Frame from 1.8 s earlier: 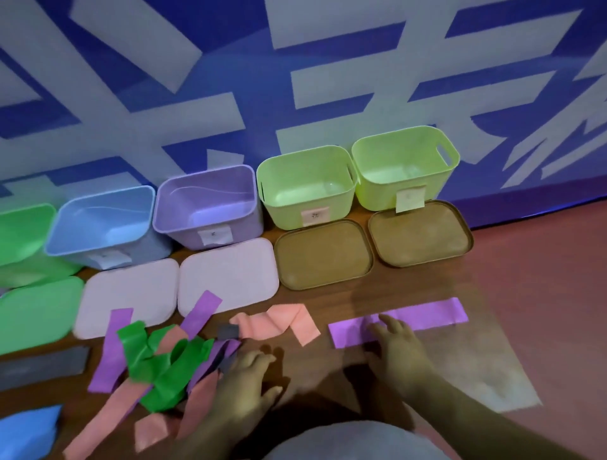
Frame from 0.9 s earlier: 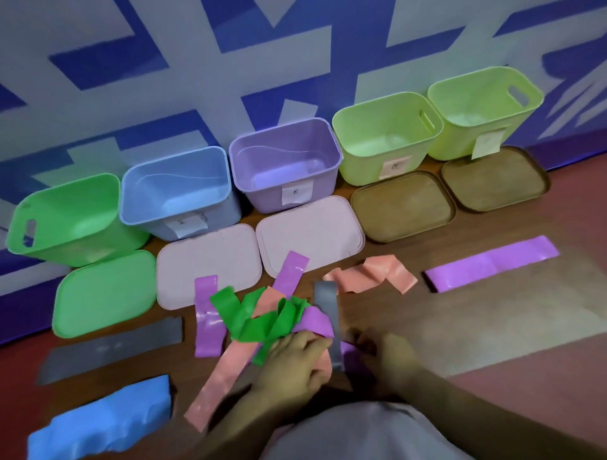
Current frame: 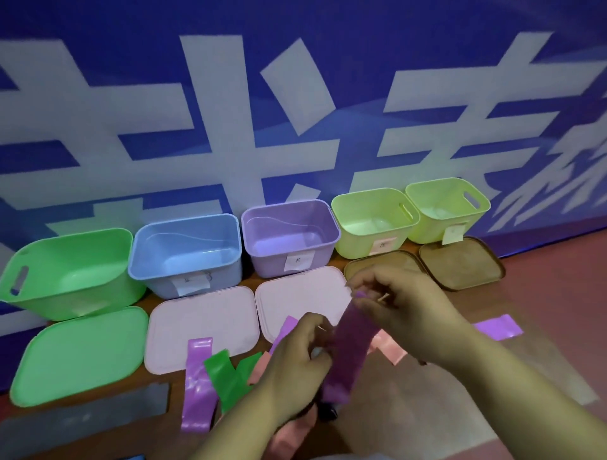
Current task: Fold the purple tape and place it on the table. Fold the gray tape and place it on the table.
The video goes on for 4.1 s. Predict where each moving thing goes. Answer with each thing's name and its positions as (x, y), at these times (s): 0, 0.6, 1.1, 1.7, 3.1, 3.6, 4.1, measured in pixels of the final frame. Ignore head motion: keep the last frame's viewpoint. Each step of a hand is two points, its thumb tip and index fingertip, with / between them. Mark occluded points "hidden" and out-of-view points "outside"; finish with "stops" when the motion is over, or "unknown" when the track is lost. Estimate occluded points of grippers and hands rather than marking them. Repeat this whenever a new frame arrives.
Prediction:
purple tape strip: (349, 349) (411, 341) (467, 351) (478, 332) stops
gray tape strip: (326, 411) (326, 411) (326, 411) (326, 411) (320, 363) (323, 357) (327, 340)
left hand: (326, 353)/(334, 336) (370, 359)/(386, 344) (427, 355)/(447, 342) (438, 326)/(441, 321) (324, 388)/(314, 363) (326, 373)/(311, 376) (321, 367)/(320, 365)
right hand: (359, 303)/(349, 292) (443, 289)/(438, 280) (516, 315)/(506, 309) (518, 318)/(508, 312) (355, 352)/(343, 341) (345, 333)/(335, 317) (359, 323)/(363, 318)

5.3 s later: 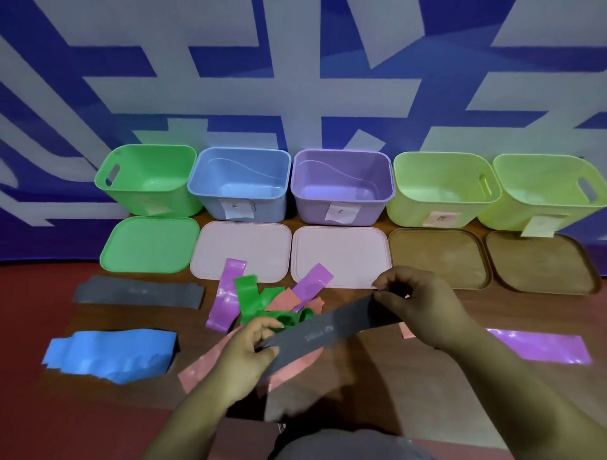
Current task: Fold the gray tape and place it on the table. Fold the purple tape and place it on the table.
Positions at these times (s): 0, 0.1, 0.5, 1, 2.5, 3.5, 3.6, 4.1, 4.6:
gray tape strip: (327, 329) (325, 326) (301, 330) (201, 323) (143, 293) stops
purple tape strip: (310, 285) (310, 285) (310, 285) (310, 285) (310, 285) (309, 291) (308, 290) (304, 272) (306, 256)
left hand: (271, 351)/(280, 330) (268, 344)/(271, 330) (229, 331)/(235, 325) (129, 319)/(131, 316) (203, 296)/(209, 282) (302, 289)/(303, 272) (303, 287)/(302, 269) (289, 279)/(288, 261) (285, 258)/(287, 242)
right hand: (380, 295)/(379, 293) (379, 294)/(378, 293) (366, 313)/(355, 314) (244, 309)/(237, 308) (267, 296)/(268, 291) (323, 268)/(317, 262) (320, 262)/(313, 255) (307, 239)/(289, 223) (300, 216)/(296, 209)

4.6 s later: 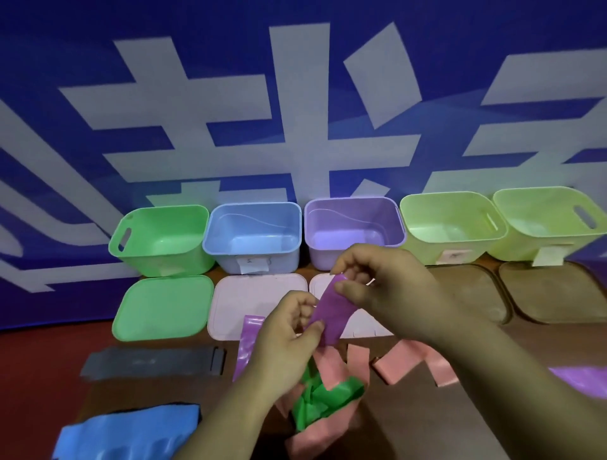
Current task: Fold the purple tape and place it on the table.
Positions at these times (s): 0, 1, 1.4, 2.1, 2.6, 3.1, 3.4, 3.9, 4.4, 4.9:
purple tape strip: (332, 311) (381, 347) (462, 381) (529, 381) stops
purple tape strip: (247, 346) (247, 346) (247, 346) (247, 346) (247, 346) (247, 346) (251, 356) (257, 359) (265, 357) (305, 355)
left hand: (320, 323)/(322, 307) (316, 366)/(321, 366) (420, 376)/(427, 372) (525, 372)/(523, 355) (420, 378)/(415, 355) (288, 387)/(279, 376) (242, 382)/(239, 362) (246, 373)/(241, 353) (248, 373)/(252, 356) (286, 378)/(292, 360)
right hand: (339, 285)/(337, 281) (449, 318)/(446, 310) (566, 383)/(568, 380) outside (496, 371)/(484, 356) (352, 359)/(346, 348) (293, 349)/(291, 333) (255, 318)/(246, 311) (263, 317)/(250, 314) (299, 319)/(292, 317)

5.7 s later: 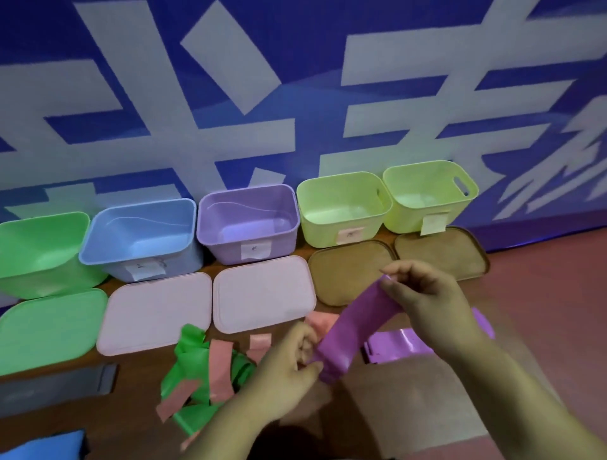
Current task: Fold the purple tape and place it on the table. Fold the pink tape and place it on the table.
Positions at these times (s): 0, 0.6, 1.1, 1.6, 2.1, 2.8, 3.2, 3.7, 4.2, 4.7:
purple tape strip: (355, 327) (448, 333) (418, 339) (431, 335) stops
pink tape strip: (321, 323) (321, 323) (321, 323) (321, 323) (314, 331) (313, 338) (342, 352) (421, 391) (397, 391) (432, 388)
pink tape strip: (258, 347) (258, 347) (258, 347) (258, 347) (258, 347) (258, 347) (258, 347) (258, 347) (258, 347) (248, 388)
left hand: (318, 367)/(320, 348) (420, 333)/(434, 323) (394, 351)/(391, 330) (325, 382)/(316, 355) (289, 368)/(296, 337) (283, 346)/(290, 332) (292, 350)/(294, 335) (368, 389)/(367, 377) (339, 396)/(332, 377) (247, 420)/(245, 393)
right hand: (386, 282)/(383, 274) (505, 314)/(504, 309) (472, 333)/(465, 320) (389, 352)/(381, 340) (328, 330)/(333, 336) (335, 341)/(341, 332) (400, 355)/(402, 340) (506, 386)/(495, 375) (438, 385)/(426, 375) (331, 386)/(322, 374)

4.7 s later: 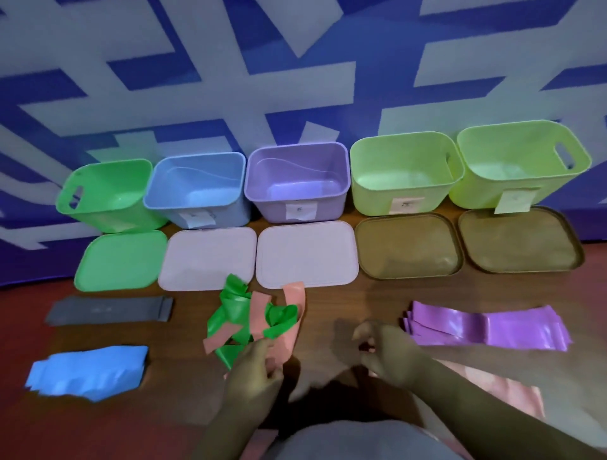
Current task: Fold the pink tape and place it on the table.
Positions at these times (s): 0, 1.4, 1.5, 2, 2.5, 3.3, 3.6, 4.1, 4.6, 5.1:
pink tape strip: (283, 341) (292, 338) (301, 333) (396, 362) (451, 378) (460, 380) stops
pink tape strip: (259, 314) (259, 314) (259, 314) (259, 314) (259, 314) (259, 314) (259, 314) (260, 320) (256, 309) (243, 301)
left hand: (279, 370)/(279, 345) (227, 347)/(237, 338) (235, 340)/(243, 328) (314, 344)/(331, 342) (387, 364)/(391, 348) (269, 366)/(270, 343) (223, 358)/(232, 330) (204, 351)/(212, 336) (202, 324)/(201, 324) (212, 316)/(211, 293)
right hand: (364, 357)/(356, 344) (340, 335)/(330, 323) (354, 342)/(344, 333) (486, 391)/(473, 385) (578, 412)/(570, 405) (386, 364)/(378, 343) (299, 345)/(302, 328) (255, 348)/(266, 326) (260, 314)/(262, 305) (232, 283)/(228, 292)

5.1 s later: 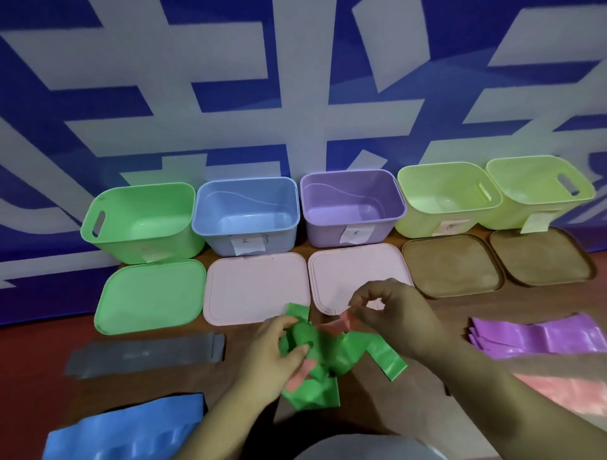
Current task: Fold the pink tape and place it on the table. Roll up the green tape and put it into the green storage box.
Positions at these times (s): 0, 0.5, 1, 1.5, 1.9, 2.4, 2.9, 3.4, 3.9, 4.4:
pink tape strip: (330, 329) (381, 302) (469, 305) (531, 367) (514, 388) (502, 388) (516, 386) stops
bunch of green tape: (321, 356) (345, 366) (345, 366) (345, 366) (345, 366) (345, 366) (345, 366) (345, 366) (327, 360) (324, 363)
left hand: (305, 349)/(302, 323) (361, 314)/(372, 298) (479, 316)/(488, 302) (525, 387)/(541, 378) (514, 386)/(514, 382) (490, 389)/(473, 360) (439, 416)/(420, 382) (317, 441)/(303, 401) (275, 403)/(265, 364) (283, 385)/(278, 353)
right hand: (353, 310)/(355, 318) (415, 282)/(409, 264) (571, 283)/(565, 268) outside outside outside (521, 393)/(508, 374) (392, 405)/(382, 381) (326, 382)/(322, 363) (302, 355)/(301, 334)

